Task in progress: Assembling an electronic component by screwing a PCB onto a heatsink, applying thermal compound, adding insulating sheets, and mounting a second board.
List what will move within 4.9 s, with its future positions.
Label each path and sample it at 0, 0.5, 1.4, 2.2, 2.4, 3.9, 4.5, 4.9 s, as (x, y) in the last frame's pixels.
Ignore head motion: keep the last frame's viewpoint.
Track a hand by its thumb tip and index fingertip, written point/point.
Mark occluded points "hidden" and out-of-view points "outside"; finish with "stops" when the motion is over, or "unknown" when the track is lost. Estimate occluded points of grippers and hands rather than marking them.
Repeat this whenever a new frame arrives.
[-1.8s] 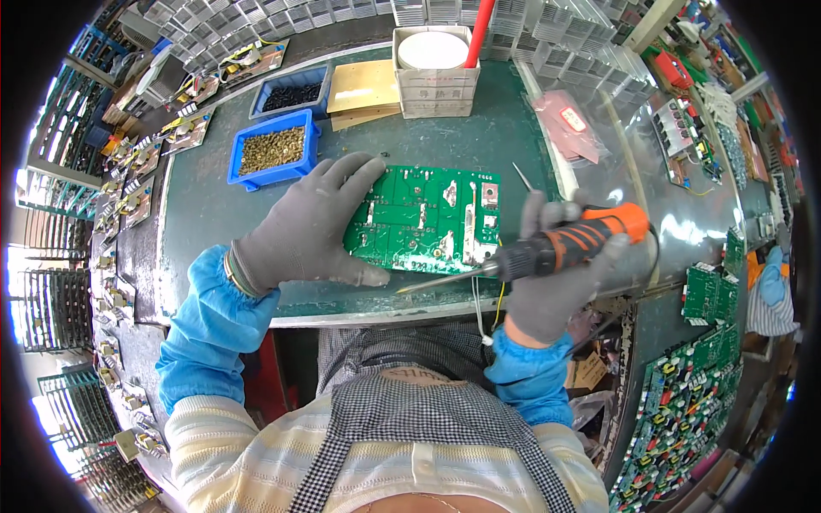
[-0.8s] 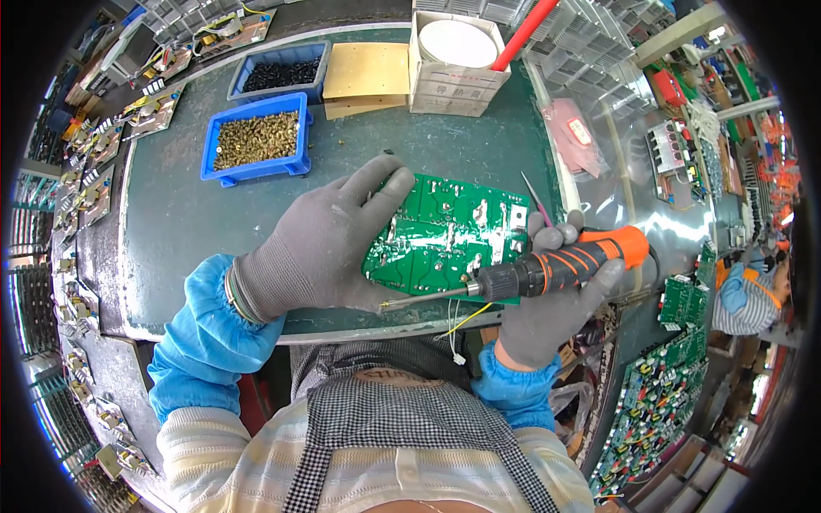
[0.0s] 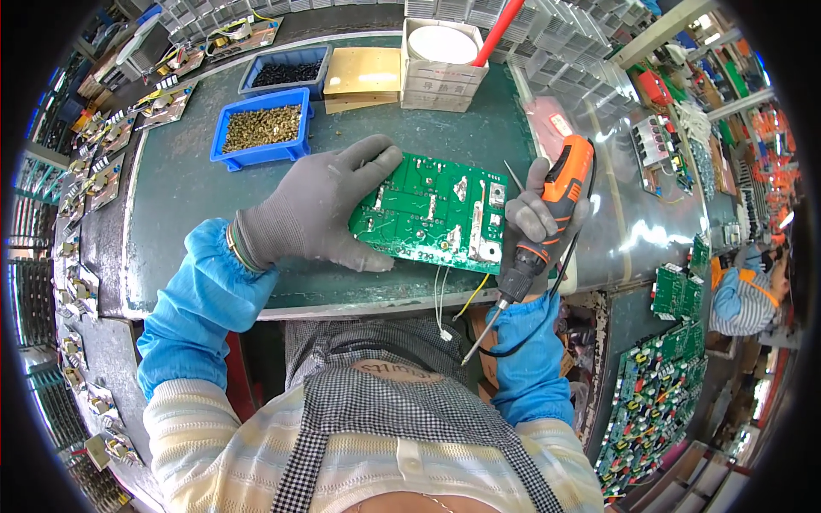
orange and black electric screwdriver: (549, 213) (545, 214) (675, 211) (600, 55) (589, 44) (636, 320) (642, 302) (648, 279)
left hand: (380, 267)/(390, 149) (384, 266)/(396, 148) (387, 265)/(400, 148) (397, 272)/(404, 152) (399, 272)/(405, 154) (386, 251)/(399, 224) (382, 258)/(391, 236) (386, 255)/(394, 234)
right hand: (590, 205)/(542, 159) (593, 207)/(554, 155) (730, 249)/(703, 145) (652, 75)/outside (625, 48)/outside (676, 460)/(755, 177) (707, 418)/(736, 176) (721, 362)/(714, 168)

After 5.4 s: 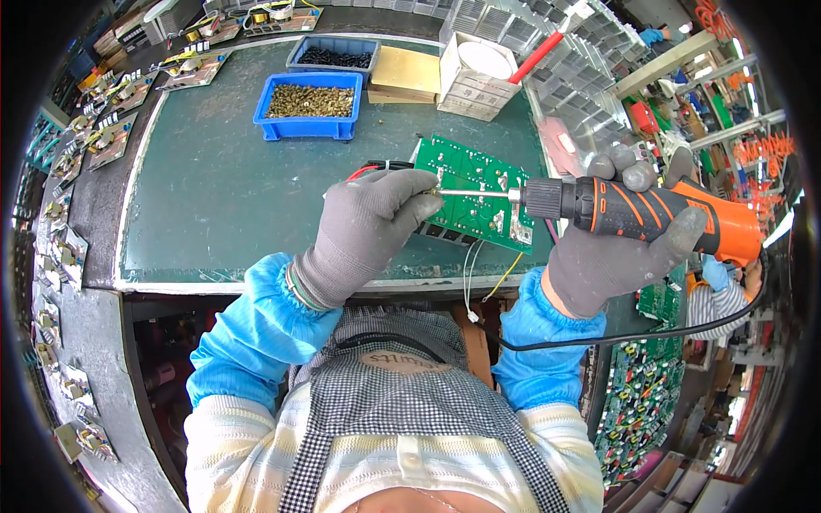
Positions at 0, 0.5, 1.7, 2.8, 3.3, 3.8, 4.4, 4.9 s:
green circuit board with aluminium heatsinks: (473, 194) (473, 194) (473, 195) (474, 197) (472, 198) (453, 193) (450, 191) (431, 189)
orange and black electric screwdriver: (648, 214) (633, 147) (601, 125) (645, 58) (611, 279) (596, 256) (600, 244) (600, 244)
left hand: (433, 206)/(429, 185) (337, 91)/(305, 30) (416, 252)/(425, 152) (394, 225)/(399, 149) (369, 185)/(384, 169) (352, 193)/(365, 169) (379, 182)/(360, 185) (372, 195)/(356, 214)
right hand: (704, 235)/(676, 145) (663, 137)/(652, 91) (637, 124)/(614, 73) (649, 115)/(605, 21) (605, 262)/(605, 241) (596, 234)/(591, 215) (513, 183)/(509, 167) (489, 217)/(489, 232)

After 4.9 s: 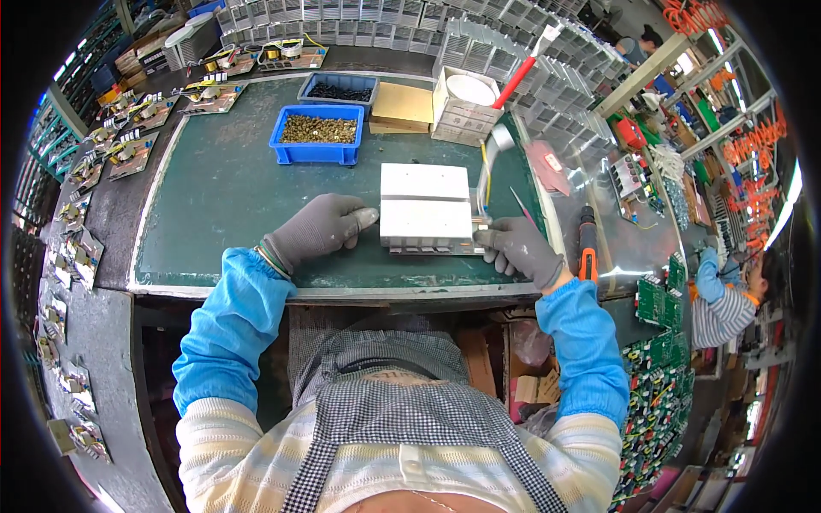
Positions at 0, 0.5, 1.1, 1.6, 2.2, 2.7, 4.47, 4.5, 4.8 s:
green circuit board with aluminium heatsinks: (427, 208) (425, 202) (421, 208) (421, 176) (421, 163) (421, 162) (427, 151) stops
red-handled brush: (522, 71) (522, 71) (522, 71) (522, 71) (586, 80) (527, 57) (510, 79) (508, 78) (504, 76)
left hand: (374, 211)/(359, 230) (371, 257)/(368, 174) (376, 254)/(371, 214) (385, 220)/(383, 198) (389, 191)/(378, 185) (389, 191)/(376, 187) (399, 179)/(384, 177) stops
right hand: (482, 232)/(484, 248) (476, 207)/(479, 188) (456, 191)/(458, 184) (510, 123)/(515, 110) (571, 69)/(581, 44) (491, 72)/(492, 74) (454, 96)/(462, 97) (451, 96)/(459, 98) (441, 97)/(451, 101)

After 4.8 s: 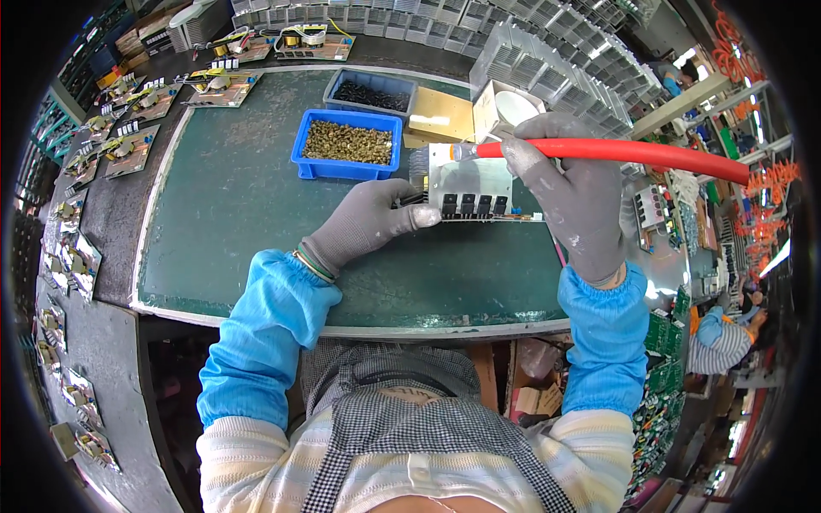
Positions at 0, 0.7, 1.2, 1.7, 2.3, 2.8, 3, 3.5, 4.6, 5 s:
green circuit board with aluminium heatsinks: (470, 182) (466, 183) (465, 181) (467, 186) (462, 184) (462, 218) (451, 229) (453, 229) (460, 262) (461, 266)
red-handled brush: (597, 149) (624, 158) (631, 159) (605, 150) (634, 172) (648, 152) (588, 131) (554, 168) (587, 175) (560, 160)
left hand: (441, 219)/(416, 203) (439, 221)/(412, 198) (438, 220)/(411, 199) (440, 224)/(412, 204) (436, 225)/(410, 203) (425, 267)/(412, 228) (403, 271)/(392, 233) (401, 274)/(403, 189) (397, 270)/(416, 204) (393, 275)/(415, 208)
right hand: (511, 144)/(518, 147) (552, 150)/(557, 155) (569, 153)/(570, 154) (517, 148)/(523, 146) (573, 160)/(572, 159) (597, 131)/(595, 122) (548, 123)/(549, 113) (532, 141)/(535, 126) (563, 174)/(543, 177) (528, 165)/(516, 180)

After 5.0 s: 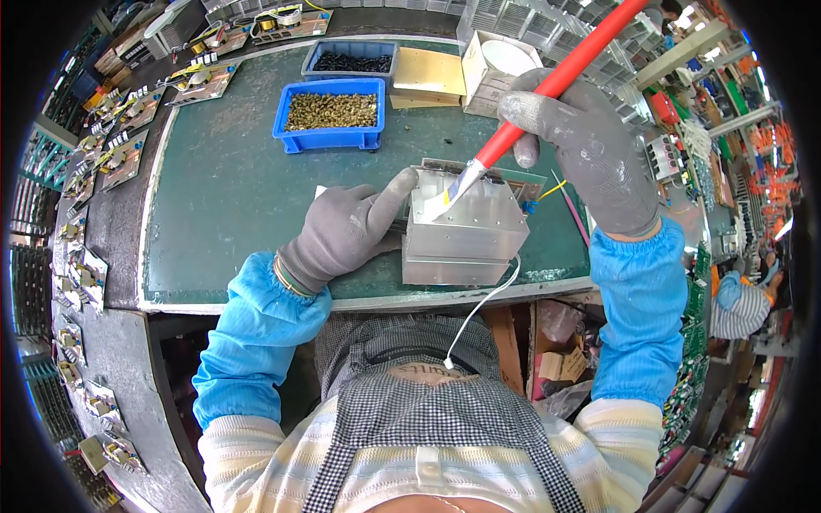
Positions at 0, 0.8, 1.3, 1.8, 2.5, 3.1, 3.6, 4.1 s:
green circuit board with aluminium heatsinks: (463, 224) (463, 224) (464, 223) (465, 223) (464, 223) (453, 191) (439, 183) (439, 183)
red-handled brush: (549, 91) (604, 117) (540, 93) (598, 119) (593, 110) (721, 101) (617, 47) (550, 49)
left hand: (392, 241)/(406, 167) (398, 241)/(410, 165) (398, 241)/(410, 167) (393, 242)/(410, 168) (396, 240)/(407, 164) (393, 240)/(391, 147) (387, 243)/(384, 147) (382, 239)/(381, 149)
right hand: (513, 99)/(505, 121) (578, 121)/(570, 130) (509, 94)/(502, 115) (570, 124)/(562, 131) (569, 118)/(554, 125) (690, 69)/(672, 45) (622, 51)/(612, 32) (617, 124)/(620, 126)

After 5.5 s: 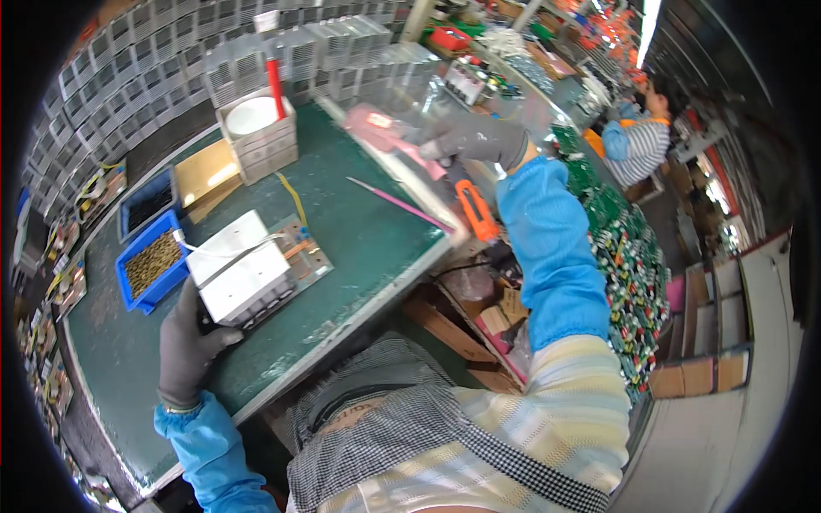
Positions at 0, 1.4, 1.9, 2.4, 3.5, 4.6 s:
pink insulating sheet: (421, 158) (308, 323) (308, 321) (325, 322) (260, 307) (260, 288)
left hand: (242, 336)/(205, 269) (315, 334)/(305, 322) (299, 340)/(292, 322) (298, 354)/(296, 346) (256, 320)/(242, 324) (247, 306)/(229, 324)
right hand: (427, 154)/(425, 156) (327, 315)/(327, 304) (332, 311)/(327, 307) (351, 309)/(348, 303) (281, 302)/(303, 291) (275, 283)/(310, 250)

